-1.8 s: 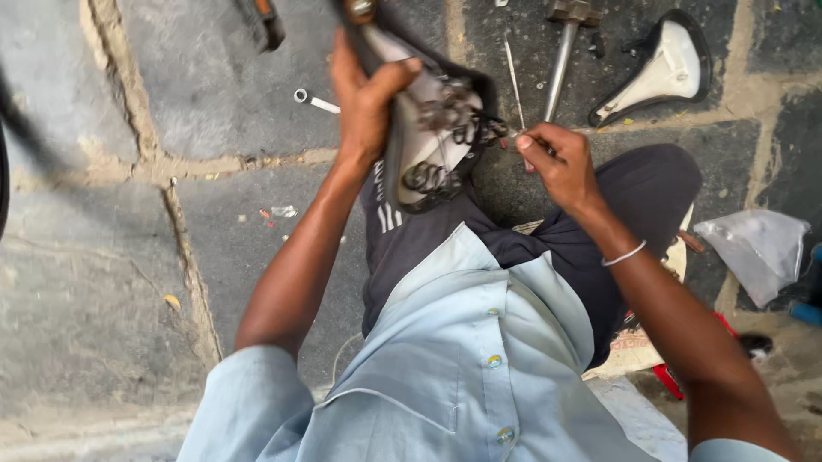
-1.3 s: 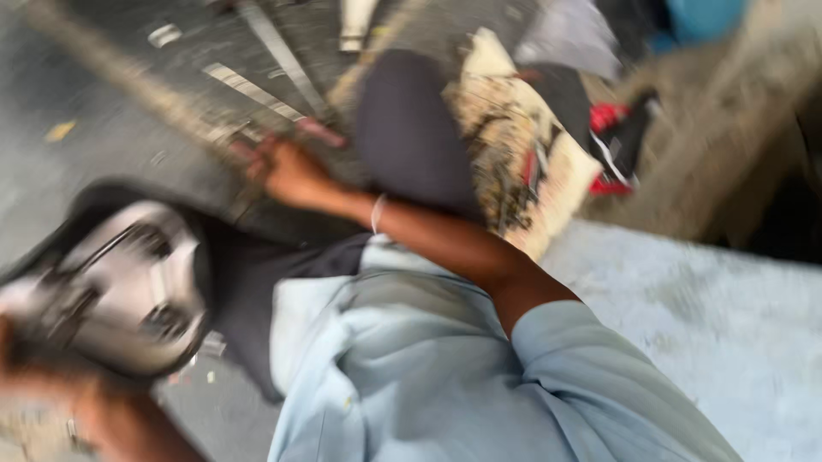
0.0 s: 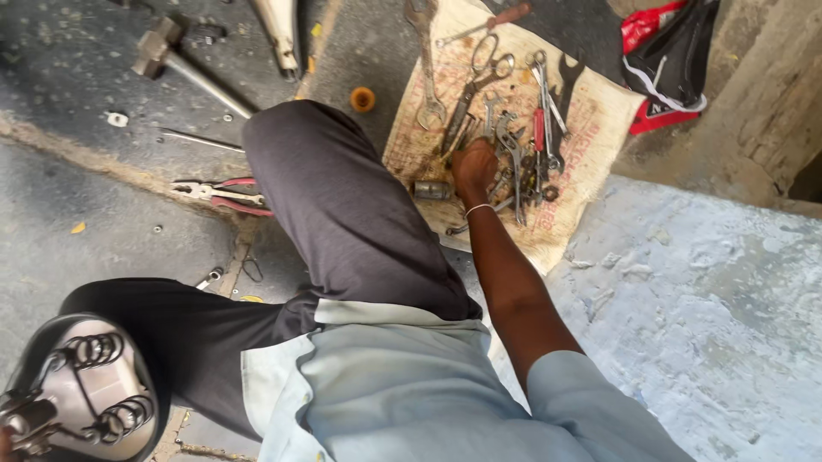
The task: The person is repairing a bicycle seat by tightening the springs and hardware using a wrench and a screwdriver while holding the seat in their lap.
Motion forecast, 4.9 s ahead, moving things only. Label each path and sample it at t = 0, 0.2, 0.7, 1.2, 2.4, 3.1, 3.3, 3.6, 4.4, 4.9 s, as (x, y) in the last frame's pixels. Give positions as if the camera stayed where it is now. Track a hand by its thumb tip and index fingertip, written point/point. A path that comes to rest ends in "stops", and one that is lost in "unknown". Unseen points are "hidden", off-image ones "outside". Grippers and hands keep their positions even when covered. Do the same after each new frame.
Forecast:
black bicycle seat with coil springs: (80, 391) (84, 394) (145, 370) (71, 414) (44, 410) (55, 391) (63, 384) stops
silver open-end wrench: hidden (476, 150) (455, 187) (210, 330) (132, 264) (193, 265) (194, 262) (177, 255) (150, 245) (153, 251)
left hand: (21, 440)/(35, 412) (22, 450)/(33, 418) (72, 400)/(85, 373) outside outside (10, 405)/outside (16, 399)/outside (14, 398)/outside (16, 397)/outside (23, 396)/outside
right hand: (465, 147)/(472, 147) (468, 145)/(476, 147) (450, 172)/(427, 156) (221, 341)/(204, 312) (127, 267)/(129, 252) (199, 273)/(212, 269) (198, 276)/(226, 274) (175, 262)/(196, 248) (145, 252)/(168, 227) (154, 246)/(149, 235)

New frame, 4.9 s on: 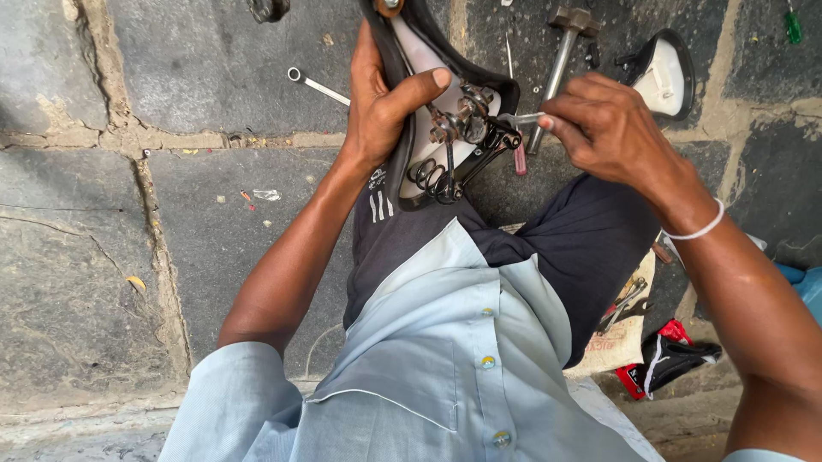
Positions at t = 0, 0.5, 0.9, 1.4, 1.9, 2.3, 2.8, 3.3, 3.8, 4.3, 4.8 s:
black bicycle seat with coil springs: (439, 105) (414, 116) (388, 125) (402, 126) (369, 103) (378, 80) (382, 71) (391, 76) (400, 79) (417, 82) (407, 75)
silver open-end wrench: (532, 118) (565, 96) (529, 173) (523, 166) (492, 137) (521, 116) (494, 93) (496, 100) (486, 113) (480, 118) (482, 107)
left hand: (437, 84)/(414, 8) (405, 98)/(396, 24) (367, 131)/(375, 50) (386, 144)/(385, 69) (302, 66)/(313, 57) (292, 29)/(324, 27) outside/(342, 17) outside/(353, 21) outside/(354, 14) outside/(366, 6) outside/(364, 5)
right hand: (549, 122)/(548, 113) (577, 110)/(581, 105) (547, 184)/(545, 171) (538, 179)/(538, 168) (501, 155)/(489, 150) (530, 127)/(524, 116) (531, 106)/(521, 97) (532, 106)/(523, 98) (516, 117)/(506, 107) (511, 138)/(496, 110) (511, 118)/(501, 99)

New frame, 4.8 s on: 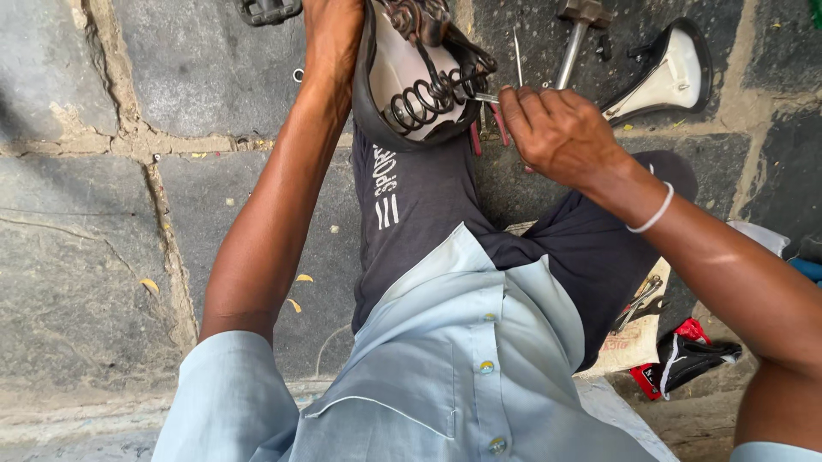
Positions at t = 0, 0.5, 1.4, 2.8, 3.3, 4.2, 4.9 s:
black bicycle seat with coil springs: (414, 67) (420, 65) hidden hidden (425, 52) (432, 55) (433, 62)
right hand: (521, 110)/(510, 90) (516, 138)/(506, 117) (513, 113)/(501, 91) (509, 124)/(506, 97) (516, 108)/(504, 84) (524, 119)/(519, 93) (498, 150)/(501, 147)

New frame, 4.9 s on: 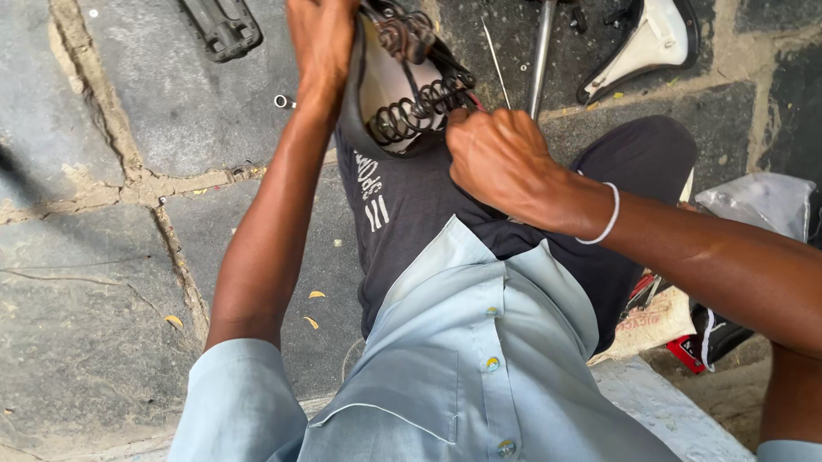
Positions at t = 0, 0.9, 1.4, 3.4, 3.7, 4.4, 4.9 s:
black bicycle seat with coil springs: (401, 71) (400, 66) (408, 71) hidden (378, 87) (384, 99) (388, 98)
silver open-end wrench: hidden (463, 105) hidden (455, 108) (479, 137) (476, 115) (473, 113)
right hand: (474, 145)/(477, 143) (498, 108)/(485, 85) (485, 132)/(472, 101) (478, 124)/(489, 112) (493, 154)/(504, 152) (473, 122)/(485, 134) (464, 132)/(480, 156)

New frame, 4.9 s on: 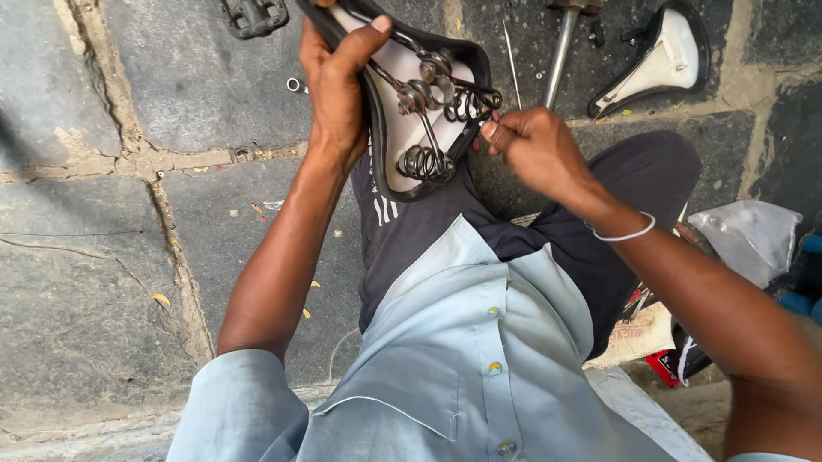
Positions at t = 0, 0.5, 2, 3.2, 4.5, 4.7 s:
black bicycle seat with coil springs: (417, 96) (417, 99) (396, 66) (448, 88) (453, 87) (460, 93)
silver open-end wrench: (495, 118) (494, 120) (492, 163) (492, 143) (496, 145) (482, 185)
left hand: (381, 29)/(364, 8) (381, 46)/(368, 18) (340, 27)/(338, 12) (404, 62)/(406, 8) (414, 50)/(412, 10) (423, 69)/(427, 23)
right hand: (484, 136)/(497, 161) (490, 134)/(505, 155) (502, 173)/(490, 184) (512, 149)/(511, 146) (507, 153)/(518, 154) (483, 180)/(479, 200)

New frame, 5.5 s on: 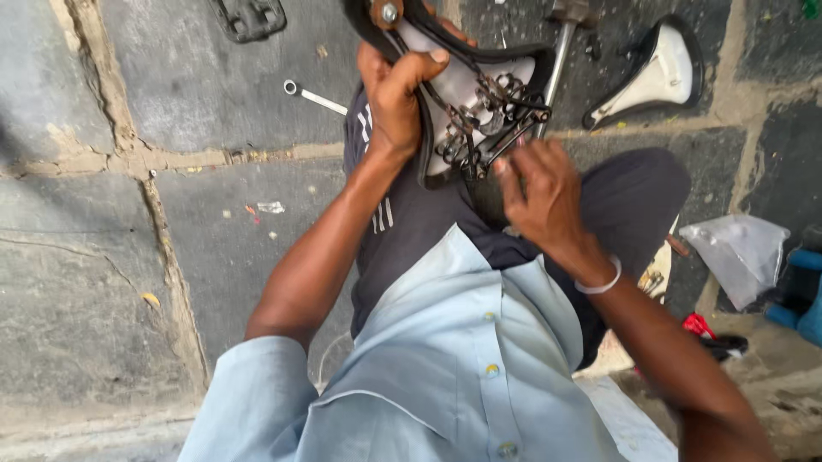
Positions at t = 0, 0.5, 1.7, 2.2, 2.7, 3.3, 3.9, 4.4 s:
black bicycle seat with coil springs: (465, 90) (467, 84) (470, 93) (477, 103) (479, 87) (471, 88) stops
silver open-end wrench: (496, 159) (492, 164) (490, 169) (478, 192) (497, 155) (495, 146) (489, 183) (502, 168)
left hand: (431, 55)/(439, 24) (430, 63)/(441, 39) (441, 55)/(449, 34) (450, 68)/(450, 38) (438, 56)/(450, 38) (430, 59)/(443, 37) (424, 49)/(419, 28) (432, 46)/(427, 46)
right hand: (502, 163)/(516, 171) (493, 171)/(499, 179) (493, 175)/(502, 185) (473, 187)/(473, 204) (499, 164)/(509, 175) (510, 155)/(517, 155) (502, 185)/(511, 201) (494, 168)/(498, 167)

